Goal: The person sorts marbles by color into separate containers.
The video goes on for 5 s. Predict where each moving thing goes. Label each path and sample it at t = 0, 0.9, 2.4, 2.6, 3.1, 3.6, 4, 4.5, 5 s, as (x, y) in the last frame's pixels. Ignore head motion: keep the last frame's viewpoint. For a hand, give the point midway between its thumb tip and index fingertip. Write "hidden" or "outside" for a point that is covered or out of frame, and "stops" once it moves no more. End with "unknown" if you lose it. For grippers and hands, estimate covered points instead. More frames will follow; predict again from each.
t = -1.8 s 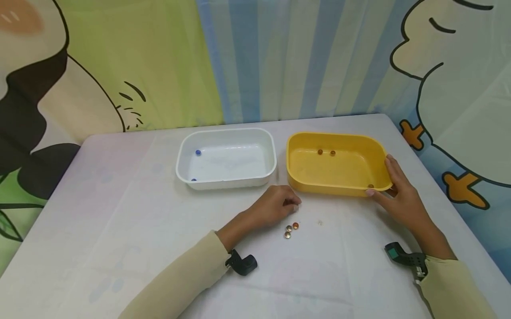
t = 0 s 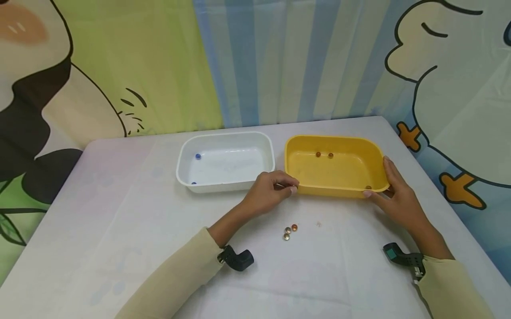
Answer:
amber glass marble: hidden hidden hidden (300, 169) (313, 176) (327, 184) hidden hidden hidden
left hand: (296, 188) (297, 177) (295, 163) (294, 161) (295, 165) (293, 168) (287, 177) (291, 203) (289, 216)

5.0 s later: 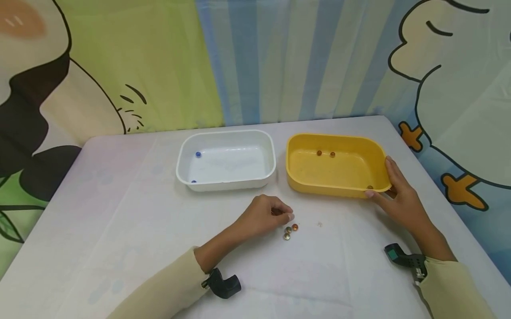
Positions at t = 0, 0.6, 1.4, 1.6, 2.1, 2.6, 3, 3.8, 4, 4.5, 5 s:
pale yellow glass marble: (287, 237) (287, 235) (285, 228) (284, 228) (282, 226) (279, 218) (279, 217) hidden hidden hidden hidden
left hand: (290, 216) (286, 230) (287, 231) (284, 230) (283, 229) (279, 221) (278, 219) (278, 215) (280, 213) (286, 207) (290, 191)

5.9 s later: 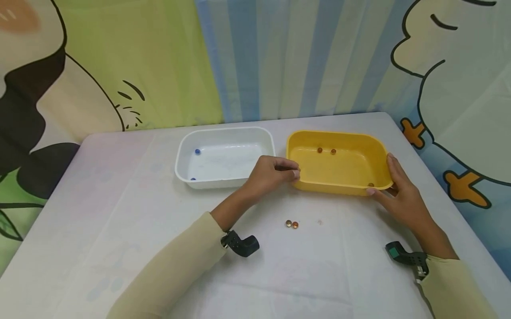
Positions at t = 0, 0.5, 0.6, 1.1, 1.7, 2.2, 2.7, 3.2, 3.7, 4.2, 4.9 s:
pale yellow glass marble: hidden hidden hidden (301, 172) (319, 180) hidden hidden hidden hidden hidden hidden
left hand: (298, 172) (298, 163) (297, 161) (298, 155) (297, 162) (297, 180) (292, 205) (287, 216) (291, 224) (285, 222) (281, 217)

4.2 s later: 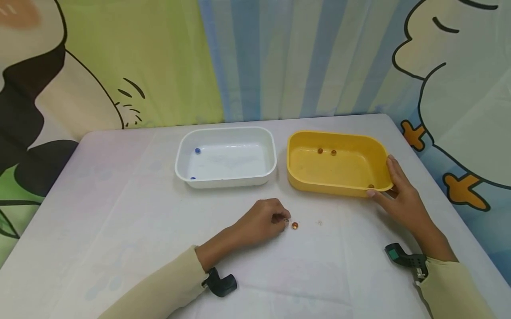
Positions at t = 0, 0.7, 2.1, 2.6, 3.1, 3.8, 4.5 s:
left hand: (286, 223) (281, 218) (286, 204) (295, 196) (298, 181) (301, 166) (302, 158)

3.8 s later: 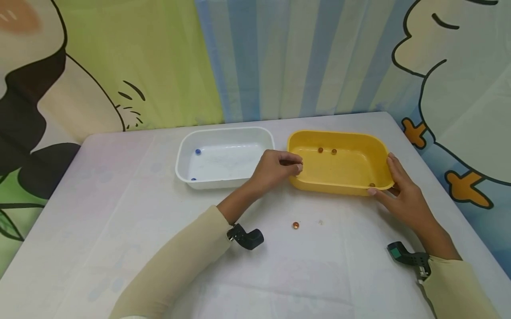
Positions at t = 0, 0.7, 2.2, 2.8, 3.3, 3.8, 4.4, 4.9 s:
left hand: (301, 166) (301, 158) (301, 209) (303, 226) (303, 223) (299, 215) (298, 215) (299, 201)

